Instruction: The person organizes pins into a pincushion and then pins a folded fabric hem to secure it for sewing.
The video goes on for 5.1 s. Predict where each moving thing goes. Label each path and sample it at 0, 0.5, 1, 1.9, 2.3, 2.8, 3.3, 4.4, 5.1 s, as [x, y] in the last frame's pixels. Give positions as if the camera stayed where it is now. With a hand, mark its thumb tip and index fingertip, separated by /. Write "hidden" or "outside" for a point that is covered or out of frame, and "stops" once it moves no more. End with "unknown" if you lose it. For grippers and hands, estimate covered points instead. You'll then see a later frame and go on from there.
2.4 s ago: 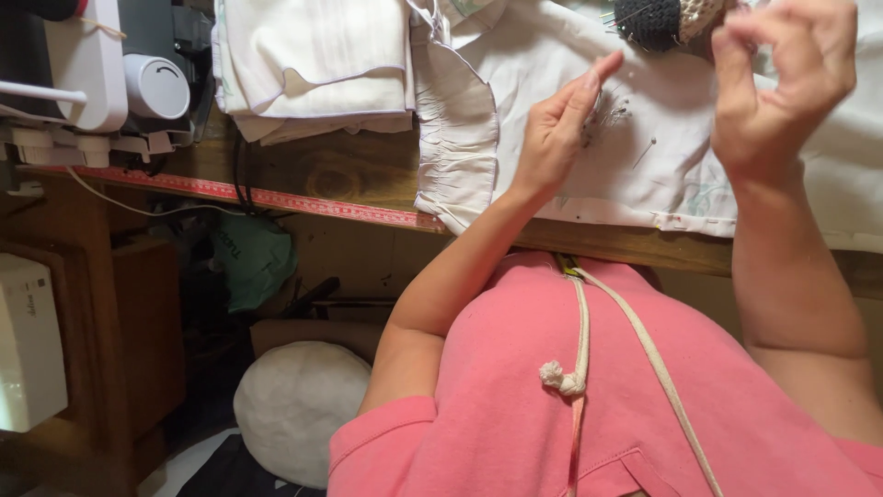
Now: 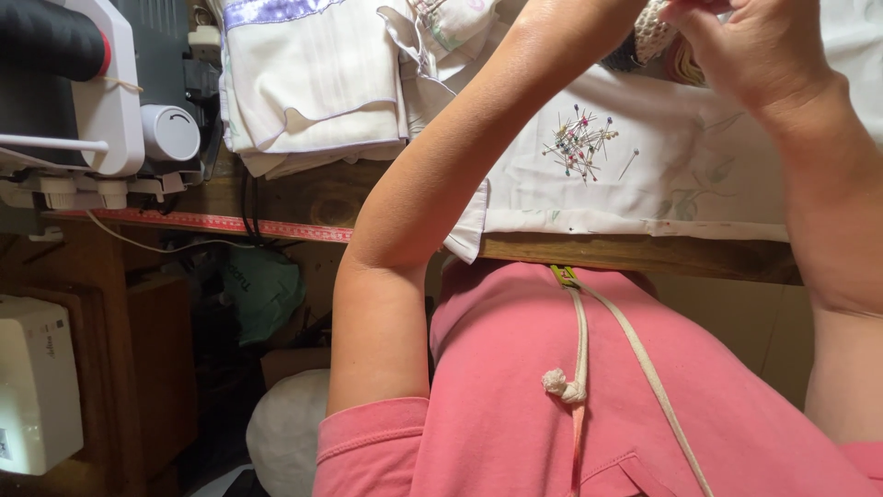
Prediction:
single dark-headed sewing pin: [628, 164] [628, 164] [628, 164] [694, 29] hidden hidden hidden hidden hidden

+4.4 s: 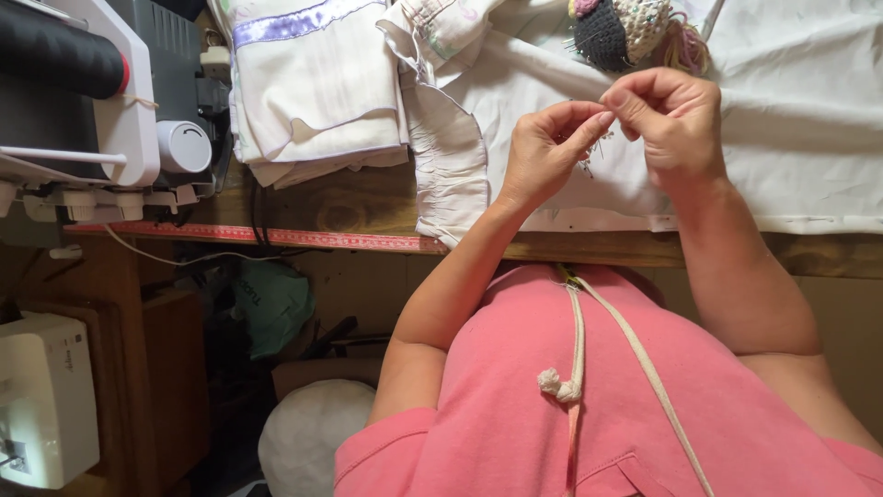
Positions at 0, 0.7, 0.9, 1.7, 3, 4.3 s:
left hand: [605, 118]/[608, 119] [592, 107]/[596, 105] [606, 108]/[608, 103] [612, 72]/[614, 57] [645, 14]/outside [555, 143]/[539, 147]
right hand: [605, 92]/[609, 96] [607, 102]/[616, 109] [608, 105]/[614, 111] [635, 36]/[648, 8] [667, 42]/[666, 37] [641, 70]/[652, 64]

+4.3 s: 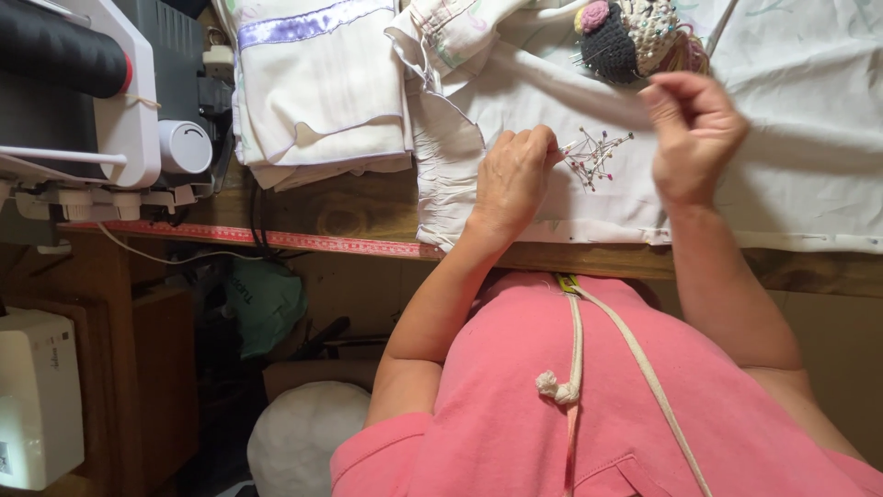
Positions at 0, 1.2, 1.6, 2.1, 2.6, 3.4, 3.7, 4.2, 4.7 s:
left hand: [558, 152]/[542, 155] [557, 157]/[565, 144] [559, 176]/[547, 160] [558, 160]/[549, 160] [570, 109]/[565, 114] [593, 83]/[591, 87] [608, 90]/[604, 92] [594, 88]/[591, 91] [608, 58]/[605, 65]
right hand: [647, 84]/[658, 79] [660, 49]/[682, 47] [579, 179]/[591, 131] [585, 164]/[586, 153] [610, 151]/[615, 145] [663, 81]/[668, 80] [626, 112]/[643, 109] [661, 77]/[654, 71] [654, 39]/[650, 30]

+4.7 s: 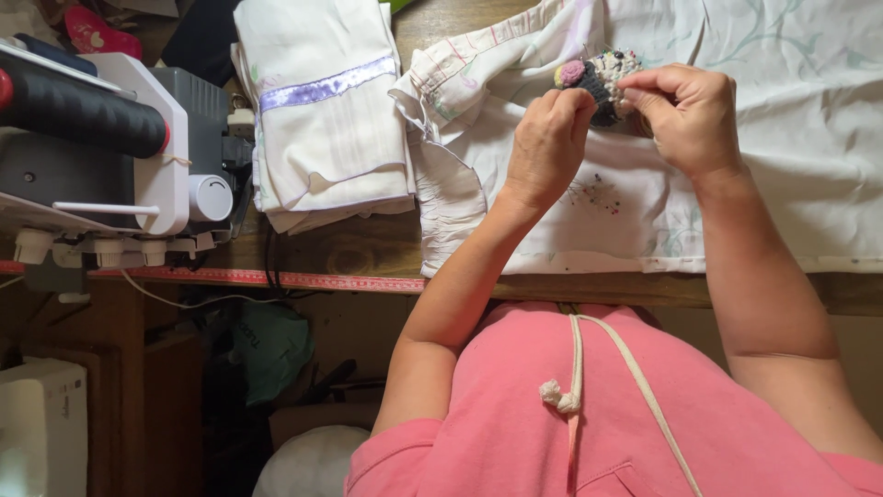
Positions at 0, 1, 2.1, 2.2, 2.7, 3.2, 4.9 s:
left hand: [587, 104]/[585, 109] [612, 96]/[605, 98] [616, 91]/[608, 91] [616, 92]/[610, 89] [537, 204]/[542, 185] [550, 152]/[549, 157] [560, 200]/[569, 167]
right hand: [626, 87]/[621, 79] [643, 100]/[645, 105] [623, 107]/[632, 101] [627, 114]/[641, 96] [597, 184]/[600, 172] [617, 172]/[622, 166] [613, 76]/[604, 75]

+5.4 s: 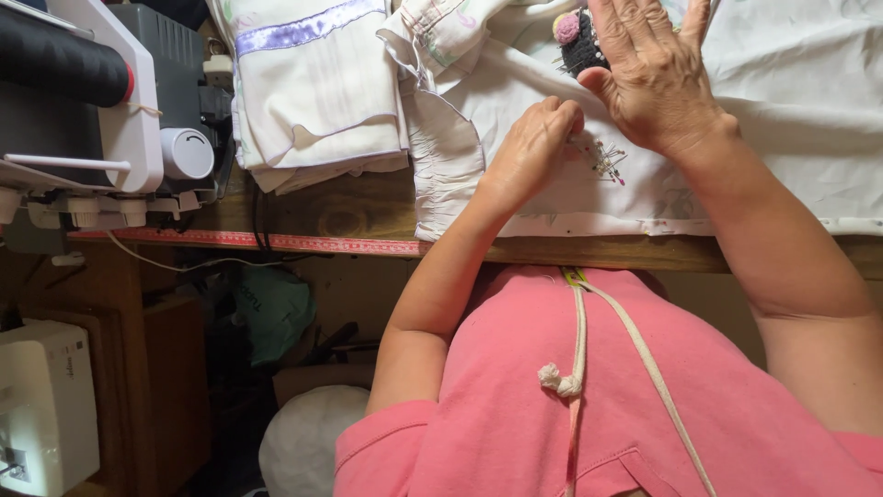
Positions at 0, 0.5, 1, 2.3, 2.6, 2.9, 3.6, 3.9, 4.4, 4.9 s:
black and cream crocheted pincushion: [585, 44] [610, 37] stops
left hand: [566, 145]/[569, 133] [569, 137]/[568, 133] [593, 132]/[603, 110] outside/[599, 0] outside [609, 9]/[597, 15] [590, 7]/[589, 15] [592, 11]/[588, 4] stops
right hand: [576, 76]/outside [595, 159]/[593, 139] [596, 139]/[599, 136] [615, 147]/[618, 146] stops

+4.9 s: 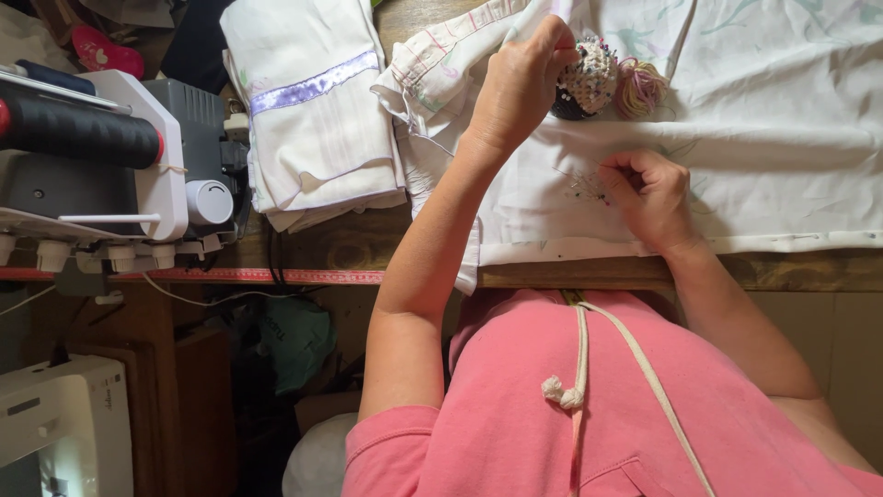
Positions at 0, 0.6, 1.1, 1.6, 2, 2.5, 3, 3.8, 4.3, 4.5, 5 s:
left hand: [567, 55]/[560, 55] [578, 76]/[561, 87] [604, 174]/[613, 138] [595, 162]/[590, 141] [584, 144]/[579, 112] [587, 139]/[588, 105] [584, 137]/[588, 104] [559, 179]/[556, 177] [574, 176]/[569, 177] stops
right hand: [605, 171]/[610, 172] [603, 173]/[609, 174] [606, 154]/[605, 155] [602, 119]/[602, 130] [612, 54]/[610, 60] [664, 58]/[641, 59] [613, 80]/[589, 70] [586, 208]/[598, 171] [583, 190]/[590, 175] [587, 188]/[593, 175] [584, 179]/[591, 167]

